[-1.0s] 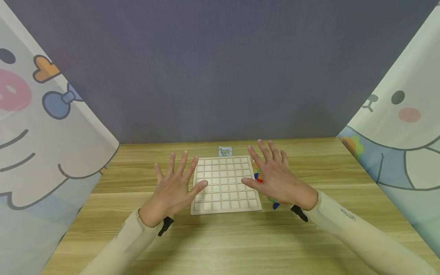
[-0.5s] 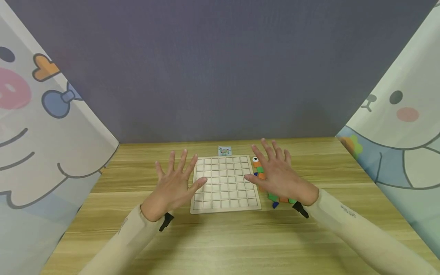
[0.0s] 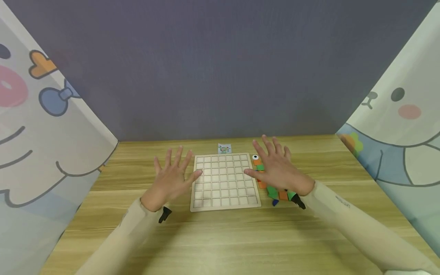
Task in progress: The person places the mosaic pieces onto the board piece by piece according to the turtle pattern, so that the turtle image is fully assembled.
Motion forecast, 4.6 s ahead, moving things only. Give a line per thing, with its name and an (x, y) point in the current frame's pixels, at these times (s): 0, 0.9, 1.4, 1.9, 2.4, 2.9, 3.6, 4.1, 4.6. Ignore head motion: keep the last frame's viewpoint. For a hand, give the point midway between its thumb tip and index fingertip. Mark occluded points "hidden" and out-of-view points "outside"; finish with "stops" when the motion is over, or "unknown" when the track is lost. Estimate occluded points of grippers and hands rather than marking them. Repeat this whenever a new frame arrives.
white eye tile: (255, 157) (254, 154) (254, 154) (241, 154) (207, 167) (199, 165) stops
left hand: (194, 162) (193, 188) stops

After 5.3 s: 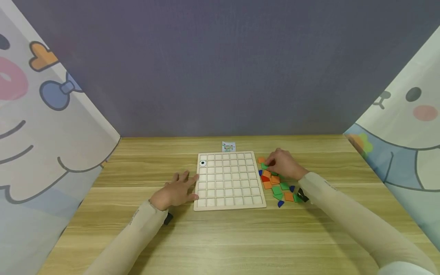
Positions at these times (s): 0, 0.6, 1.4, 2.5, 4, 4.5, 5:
green square tile: (265, 167) (233, 167) (203, 171) stops
red quarter-circle tile: (271, 161) (271, 161) (271, 161) hidden (266, 159) (230, 160) (209, 163)
right hand: (267, 170) (235, 172) (202, 174) (233, 157) (264, 164) (229, 163) (207, 167)

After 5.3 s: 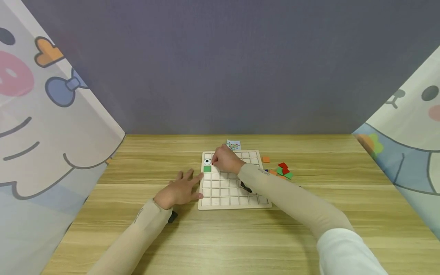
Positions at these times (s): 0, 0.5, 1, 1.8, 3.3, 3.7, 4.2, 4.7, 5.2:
green square tile: (280, 170) (280, 170) (280, 170) (280, 170) (275, 167) (241, 164) (216, 169) stops
right hand: (211, 167) (214, 162) (223, 158) (281, 169) (277, 172) (244, 169) (217, 173) (216, 173) (260, 163)

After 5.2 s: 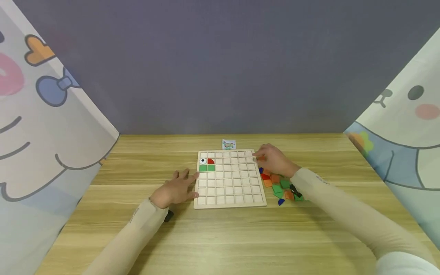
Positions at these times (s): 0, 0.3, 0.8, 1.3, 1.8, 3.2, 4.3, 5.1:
green square tile: (282, 173) (282, 173) (282, 173) (279, 172) (259, 165) (211, 174) stops
red quarter-circle tile: (277, 162) (277, 162) (277, 162) (277, 162) (277, 162) (277, 162) (278, 162) (259, 160)
right hand: (255, 162) (280, 171) (285, 177) (281, 177) (262, 171) (213, 177) (281, 165) (259, 167)

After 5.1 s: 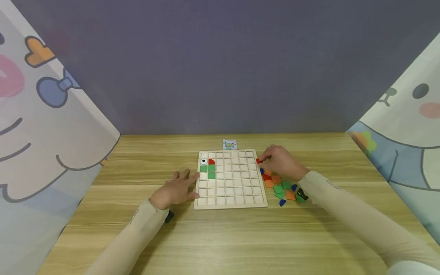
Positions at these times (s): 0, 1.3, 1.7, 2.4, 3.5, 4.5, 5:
red quarter-circle tile: (259, 160) (212, 183) stops
red quarter-circle tile: (288, 166) (288, 166) (288, 166) (286, 164) (248, 161) (221, 166) (220, 168)
right hand: (260, 168) (215, 184) (244, 166) (284, 166) (249, 165) (218, 172) (218, 172)

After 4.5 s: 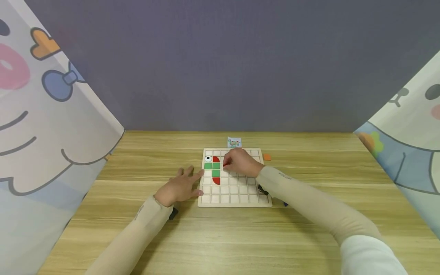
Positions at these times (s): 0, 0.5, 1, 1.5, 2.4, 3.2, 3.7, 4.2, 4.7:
orange square tile: (273, 171) (273, 171) (273, 171) (273, 171) (273, 171) (273, 170) (274, 165) (246, 169) (226, 174)
right hand: (223, 171) (223, 170) (223, 171) (236, 162) (276, 168) (277, 175) (276, 170) (246, 176) (224, 181)

